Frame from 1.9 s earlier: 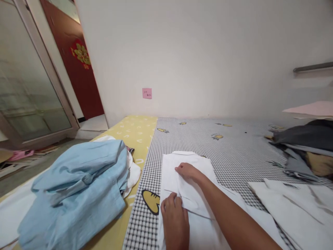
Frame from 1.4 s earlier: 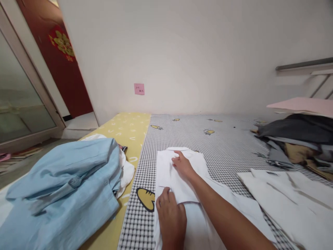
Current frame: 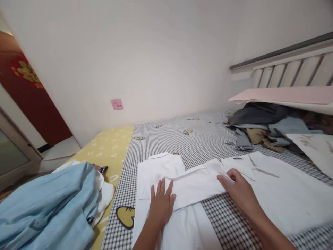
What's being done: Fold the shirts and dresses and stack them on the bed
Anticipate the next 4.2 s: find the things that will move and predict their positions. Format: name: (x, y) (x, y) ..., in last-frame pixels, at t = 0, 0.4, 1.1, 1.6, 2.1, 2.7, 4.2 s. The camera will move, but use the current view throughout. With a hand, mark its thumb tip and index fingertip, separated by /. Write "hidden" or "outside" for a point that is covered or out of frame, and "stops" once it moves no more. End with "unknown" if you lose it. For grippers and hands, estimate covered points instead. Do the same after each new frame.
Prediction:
white collared shirt with blue label: (174, 205) (169, 204) (164, 216) (172, 232) outside outside (173, 247)
left hand: (173, 194)/(173, 181) (174, 189)/(171, 181) (151, 202)/(154, 189) (158, 221)/(158, 200) outside unknown
right hand: (220, 176)/(227, 182) (197, 171)/(201, 169) (164, 191)/(161, 180) (169, 193)/(167, 184) outside outside outside

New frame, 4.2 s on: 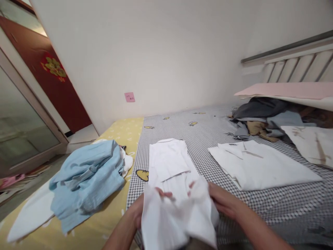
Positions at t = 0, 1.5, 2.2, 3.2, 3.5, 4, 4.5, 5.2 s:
white collared shirt with blue label: (174, 187) (174, 184) (172, 183) (174, 184) (174, 179) (176, 226) (172, 189) (173, 187)
left hand: (162, 196)/(160, 202) (155, 183)/(159, 186) (144, 215)/(142, 208) (144, 204)/(160, 198) (148, 199)/(158, 195) outside (149, 164)/(152, 170) (167, 176)/(169, 166)
right hand: (197, 193)/(191, 194) (166, 177)/(163, 170) (178, 163)/(175, 155) (202, 205)/(191, 195) (202, 196)/(197, 189) outside (183, 158)/(181, 162) (186, 160)/(188, 154)

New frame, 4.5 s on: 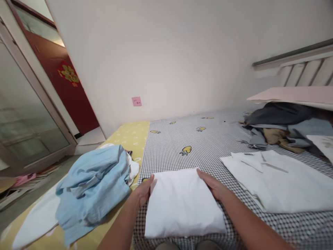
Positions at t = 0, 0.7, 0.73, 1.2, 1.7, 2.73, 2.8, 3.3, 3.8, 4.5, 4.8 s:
white collared shirt with blue label: (182, 203) (183, 200) (182, 199) (182, 199) (181, 201) (180, 203) (177, 203) (179, 200) (178, 196) (187, 196) (188, 196)
left hand: (157, 173)/(160, 180) (177, 188)/(179, 177) (178, 189)/(179, 178) (181, 190)/(177, 180) (181, 192)/(177, 180) (141, 201)/(145, 195) (128, 209)/(135, 202) outside (171, 249)/(195, 237) (169, 192)/(168, 188) (164, 193)/(162, 193)
right hand: (194, 168)/(191, 172) (196, 171)/(198, 163) (199, 170)/(200, 164) (218, 224)/(216, 224) (205, 185)/(201, 173) (192, 194)/(188, 177) (189, 210)/(181, 187) (176, 211)/(169, 203) (183, 172)/(180, 169) (193, 203)/(194, 194) (229, 199)/(219, 199)

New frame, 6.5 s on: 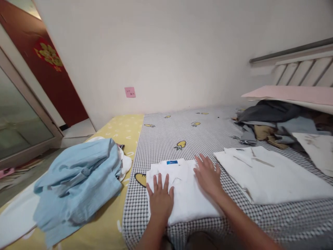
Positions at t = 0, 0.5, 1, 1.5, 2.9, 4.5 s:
left hand: (171, 187)/(168, 175) (170, 187)/(168, 175) (144, 191)/(149, 184) (155, 231)/(149, 220) (161, 212)/(158, 222) (153, 206)/(153, 219)
right hand: (196, 168)/(195, 157) (189, 196)/(188, 181) (189, 193)/(188, 181) stops

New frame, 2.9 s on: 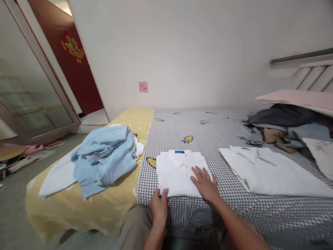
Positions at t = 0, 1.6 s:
left hand: (167, 187)/(164, 193) (161, 180)/(160, 190)

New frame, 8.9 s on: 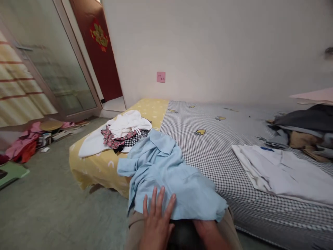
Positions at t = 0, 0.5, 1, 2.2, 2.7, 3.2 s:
light blue shirt: (169, 179) (166, 179) (154, 177) (223, 87) (205, 139) (200, 154)
left hand: (174, 218)/(173, 196) (166, 186)/(175, 186) (153, 186)/(165, 181) unknown

